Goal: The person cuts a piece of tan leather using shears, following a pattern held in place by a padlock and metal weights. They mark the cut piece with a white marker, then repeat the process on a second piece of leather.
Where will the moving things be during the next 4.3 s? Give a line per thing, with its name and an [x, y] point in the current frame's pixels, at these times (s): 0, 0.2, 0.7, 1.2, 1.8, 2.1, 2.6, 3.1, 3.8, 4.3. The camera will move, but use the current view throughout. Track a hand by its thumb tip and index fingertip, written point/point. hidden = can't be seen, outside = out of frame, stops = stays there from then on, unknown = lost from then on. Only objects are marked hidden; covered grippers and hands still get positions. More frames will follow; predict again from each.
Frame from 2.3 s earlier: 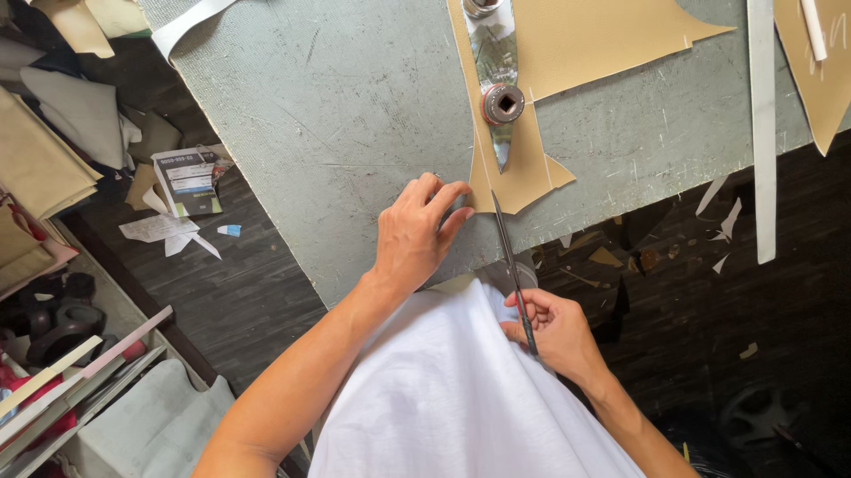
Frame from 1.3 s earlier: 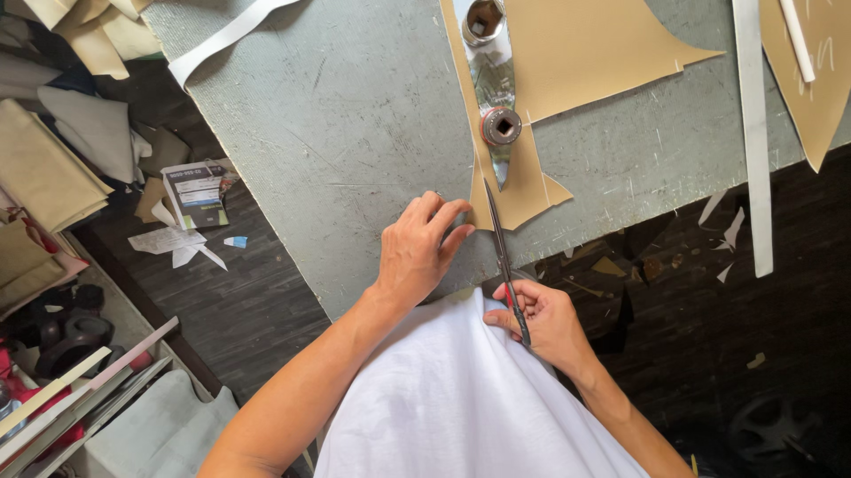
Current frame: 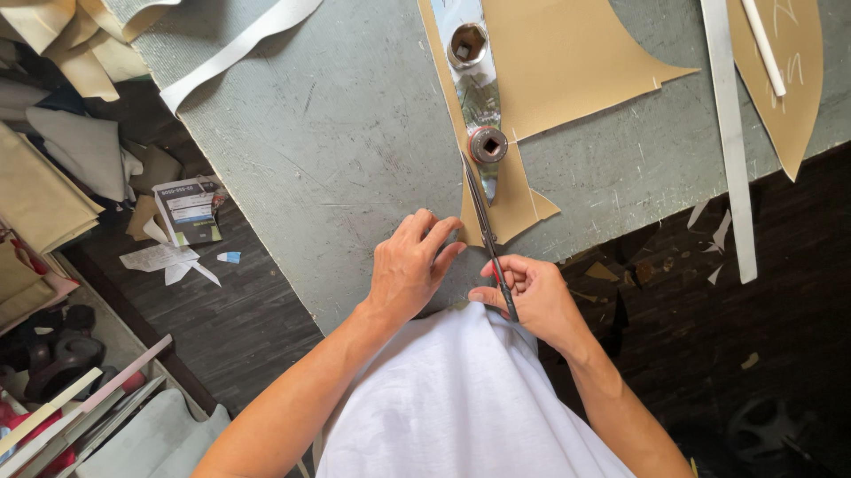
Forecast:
shears with red and black handles: [491, 243] [491, 241] [497, 252] [529, 246] [603, 224] [639, 209] [654, 205] [654, 211] [539, 318] [474, 306]
left hand: [461, 247]/[456, 224] [462, 247]/[458, 226] [467, 247]/[465, 219] [524, 127]/[511, 28] [508, 135]/[520, 38] [502, 142]/[526, 34] [503, 141]/[505, 49] [511, 153]/[515, 40] [499, 179]/[502, 105] [487, 182]/[500, 114]
right hand: [475, 297]/[486, 283] [474, 294]/[486, 281] [480, 291]/[492, 276] [552, 284]/[542, 283] [628, 270]/[619, 260] [648, 265]/[650, 247] [660, 264]/[662, 246] [661, 264]/[666, 244] [526, 371]/[531, 353] [441, 350]/[446, 332]

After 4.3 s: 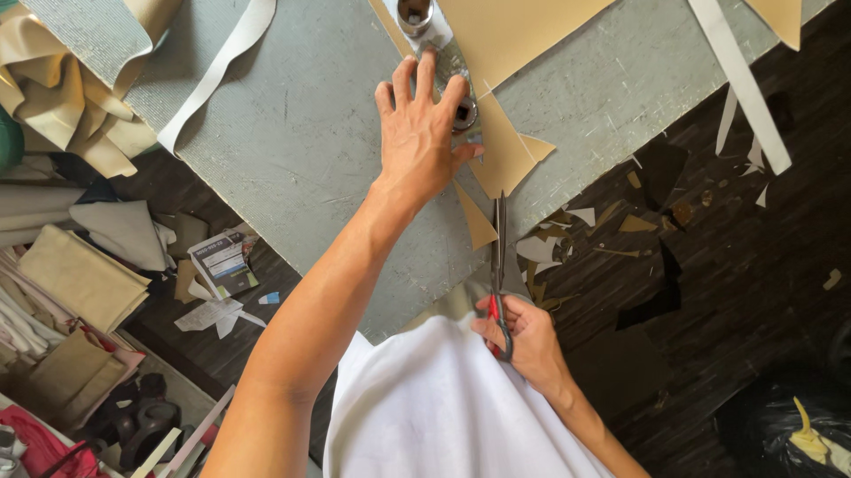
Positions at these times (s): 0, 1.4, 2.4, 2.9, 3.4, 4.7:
shears with red and black handles: [497, 276] [478, 260] [480, 254] [485, 245] [490, 233] [502, 173]
right hand: [474, 326]/[477, 310] [440, 304]/[453, 295] [445, 299]/[456, 293] [450, 291]/[462, 282] [457, 278]/[471, 268] [484, 227]/[496, 219]

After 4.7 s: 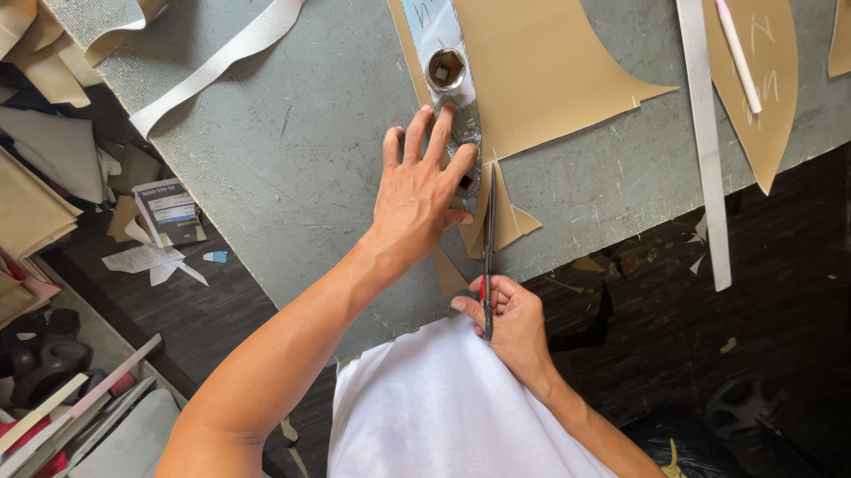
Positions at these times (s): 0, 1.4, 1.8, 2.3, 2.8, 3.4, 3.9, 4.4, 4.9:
shears with red and black handles: [488, 252] [499, 201] [500, 189] [497, 160] [491, 135] [487, 108] [497, 102] [490, 122] [478, 109]
left hand: [463, 223]/[470, 154] [463, 222]/[467, 152] [460, 222]/[467, 152] [459, 220]/[464, 148] [458, 215]/[459, 145] [460, 209]/[462, 135] [480, 201]/[472, 114] [450, 42]/outside [436, 104]/[421, 37]
right hand: [455, 303]/[468, 293] [475, 258]/[484, 244] [477, 246]/[486, 235] [481, 221]/[489, 211] [478, 197]/[486, 189] [475, 166]/[483, 160] [479, 156]/[493, 152] [470, 172]/[483, 167] [468, 165]/[477, 159]

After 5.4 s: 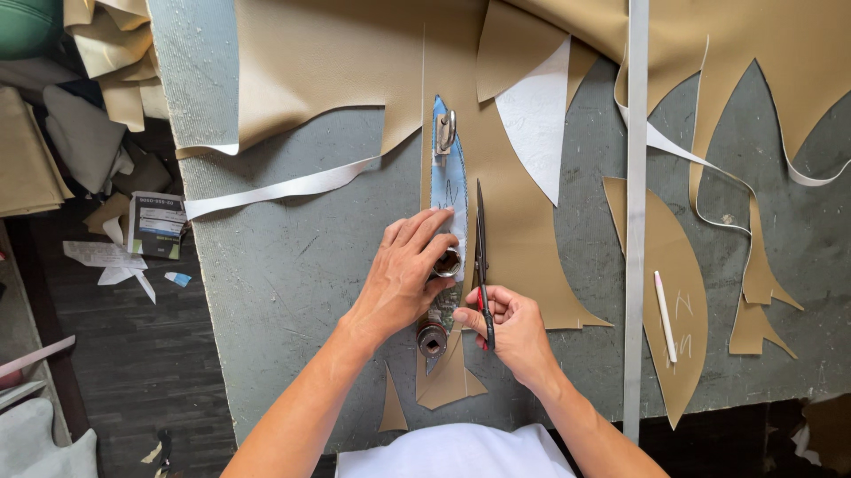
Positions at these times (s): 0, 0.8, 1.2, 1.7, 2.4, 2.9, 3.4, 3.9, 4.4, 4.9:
shears with red and black handles: [481, 266] [485, 241] [487, 224] [485, 196] [489, 166] [493, 149] [491, 138] [483, 131] [482, 132] [521, 269]
left hand: [448, 286]/[455, 242] [447, 283]/[454, 241] [448, 279]/[454, 237] [445, 270]/[452, 229] [441, 263]/[452, 224] [437, 263]/[450, 224] [439, 262]/[450, 225] [436, 266]/[448, 228] [449, 273]/[452, 228] [423, 185]/[416, 124]
right hand: [458, 315]/[467, 306] [464, 286]/[472, 278] [469, 271]/[477, 264] [472, 244]/[482, 240] [481, 216]/[493, 210] [491, 201]/[502, 193] [494, 192]/[505, 182] [490, 183]/[501, 172] [483, 190]/[506, 177] [511, 322]/[516, 306]

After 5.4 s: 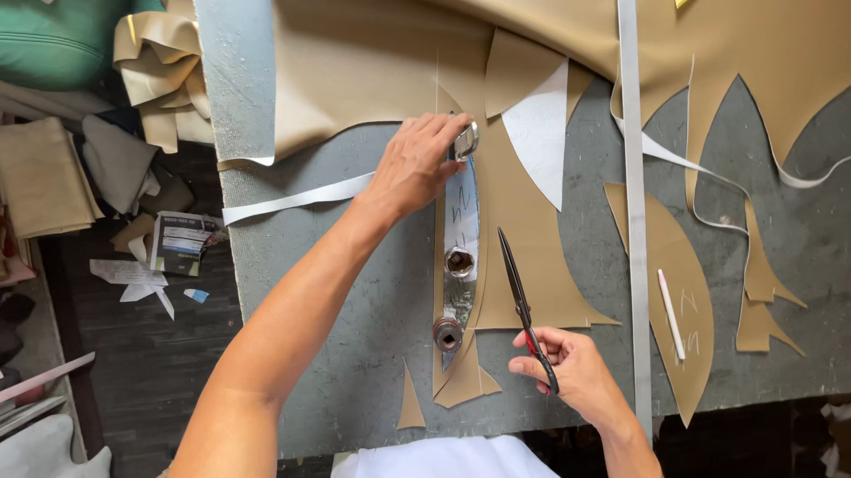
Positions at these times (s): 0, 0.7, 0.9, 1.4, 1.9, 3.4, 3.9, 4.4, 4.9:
shears with red and black handles: [523, 311] [458, 254] [435, 242] [434, 210] [431, 200] [438, 162] [566, 313] [627, 321] [615, 309]
left hand: [459, 165]/[470, 110] [415, 174]/[406, 144] [410, 164]/[403, 152] [405, 157]/[398, 150] [403, 155]/[397, 148] [405, 151]/[400, 142] [422, 154]/[411, 139] [399, 307]/[390, 287] [431, 342]/[400, 311]
right hand: [511, 360]/[516, 346] [439, 310]/[444, 315] [415, 274]/[430, 290] [413, 236]/[426, 253] [405, 230]/[419, 244] [405, 195]/[421, 203] [534, 347]/[550, 345] [589, 362]/[633, 364] [534, 346]/[546, 304]

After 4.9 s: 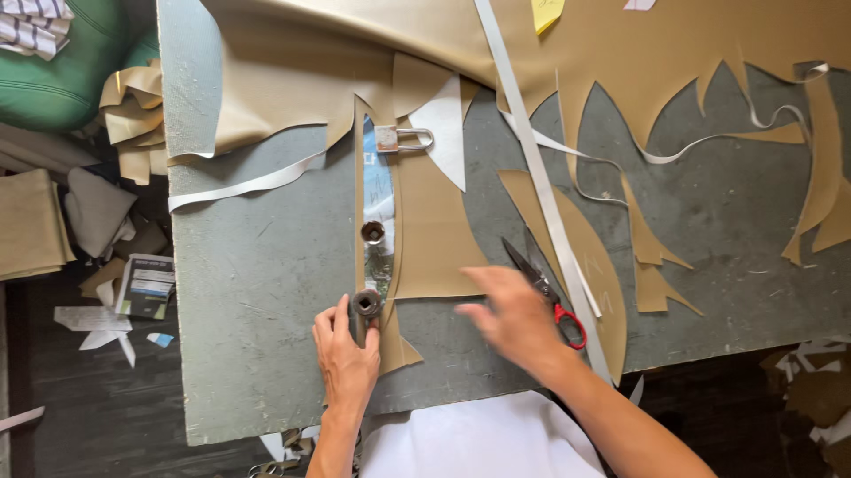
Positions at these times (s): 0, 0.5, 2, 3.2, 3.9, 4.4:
metal padlock: [400, 139] [400, 139] [522, 121] [612, 182] stops
metal socket weight with square hole: [367, 304] [367, 287] [297, 248] stops
metal socket weight with hexagonal hole: [372, 232] [371, 232] [293, 223] stops
blue printed paper pattern: [378, 206] [378, 206] [342, 225] [357, 268] [357, 268] [376, 286]
narrow leaf-shaped tan leather piece: [379, 212] [379, 212] [329, 272] [326, 244] [338, 256] [348, 267]
white marker: [586, 285] [586, 285] [586, 285] [582, 273] [488, 325] [364, 328]
left hand: [375, 328]/[345, 298] [375, 322]/[348, 302] [322, 359]/[317, 312] [287, 342]/[285, 329] [341, 340]/[332, 310] [348, 378]/[333, 317]
right hand: [464, 312]/[470, 271] [372, 312]/[355, 280] [518, 140]/[530, 113] [590, 287]/[586, 260] [500, 331]/[483, 308] [361, 317]/[344, 312]

